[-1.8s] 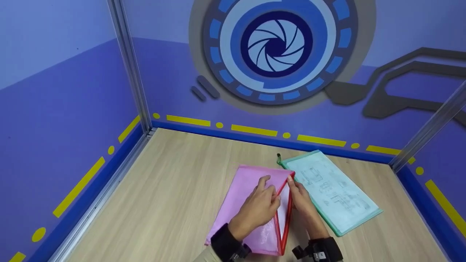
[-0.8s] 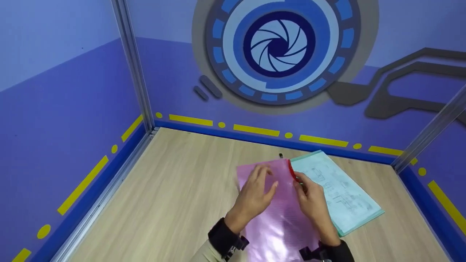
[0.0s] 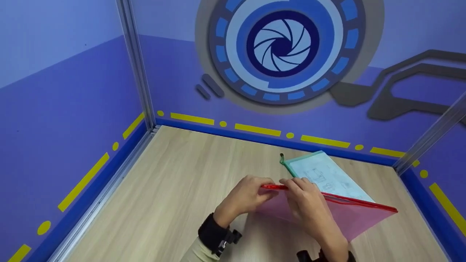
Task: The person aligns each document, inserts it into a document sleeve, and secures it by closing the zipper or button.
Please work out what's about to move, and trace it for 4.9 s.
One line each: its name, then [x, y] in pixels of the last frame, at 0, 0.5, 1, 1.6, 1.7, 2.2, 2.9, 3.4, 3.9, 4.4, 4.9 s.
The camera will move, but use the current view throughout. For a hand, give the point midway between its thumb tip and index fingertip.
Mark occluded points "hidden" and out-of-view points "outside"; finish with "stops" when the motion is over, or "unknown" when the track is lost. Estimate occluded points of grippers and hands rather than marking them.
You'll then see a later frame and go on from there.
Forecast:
pink document sleeve with red zipper: [317, 211] [320, 212] [319, 211] [318, 211] [318, 211] [312, 209] [306, 208] [293, 206] [299, 209] [293, 209] [289, 207]
left hand: [280, 195] [277, 199] [276, 199] [275, 200] [275, 200] [273, 201] [270, 199] [267, 197] [262, 197] [257, 193] [253, 189]
right hand: [282, 192] [274, 194] [275, 194] [273, 196] [273, 195] [281, 194] [288, 192] [292, 190] [295, 190] [296, 190] [301, 190]

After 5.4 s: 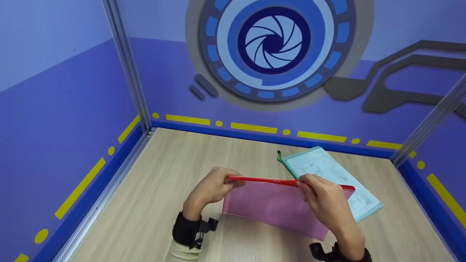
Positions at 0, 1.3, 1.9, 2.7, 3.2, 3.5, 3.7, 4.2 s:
pink document sleeve with red zipper: [282, 204] [276, 204] [273, 200] [259, 198] [255, 197] stops
left hand: [247, 188] [243, 185] [244, 175] [267, 187] [263, 185] [262, 185] [262, 185] [258, 183]

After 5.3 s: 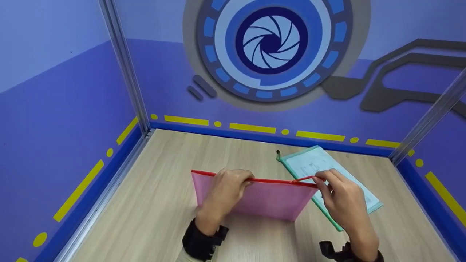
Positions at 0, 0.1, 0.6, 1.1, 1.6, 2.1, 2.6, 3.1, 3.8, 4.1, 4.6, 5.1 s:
pink document sleeve with red zipper: [250, 196] [250, 196] [250, 196] [248, 194] [245, 194] [242, 193] [240, 192] [242, 191] [250, 190] [250, 189] [250, 158] [280, 130]
left hand: [257, 184] [257, 184] [257, 184] [254, 182] [251, 182] [249, 181] [246, 180] [248, 180] [266, 183] [260, 168] [216, 155] [246, 161]
right hand: [316, 182] [317, 182] [321, 179] [325, 178] [327, 178] [329, 177] [333, 177] [326, 176] [293, 195] [293, 193] [305, 181] [320, 172]

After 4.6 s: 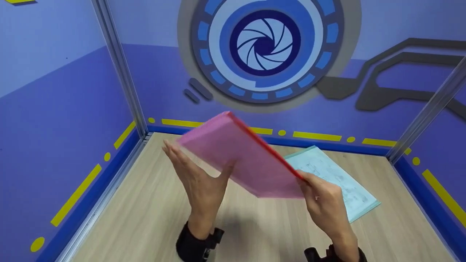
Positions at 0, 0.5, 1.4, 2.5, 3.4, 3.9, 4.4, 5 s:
pink document sleeve with red zipper: [245, 159] [272, 131] [257, 145] [234, 176] [233, 180] stops
green zippered document sleeve: [327, 183] [327, 183] [327, 183] [327, 183] [327, 183] [327, 183] [330, 186] [308, 203]
left hand: [209, 157] [239, 162] [228, 162] [214, 179] [213, 178] [214, 182] [224, 170] [256, 176]
right hand: [298, 180] [313, 172] [290, 169] [261, 187] [259, 193] [271, 185] [302, 187] [288, 193]

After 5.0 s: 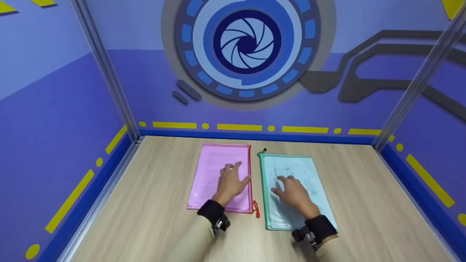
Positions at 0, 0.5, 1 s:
right hand: [279, 185] [315, 192] [324, 191]

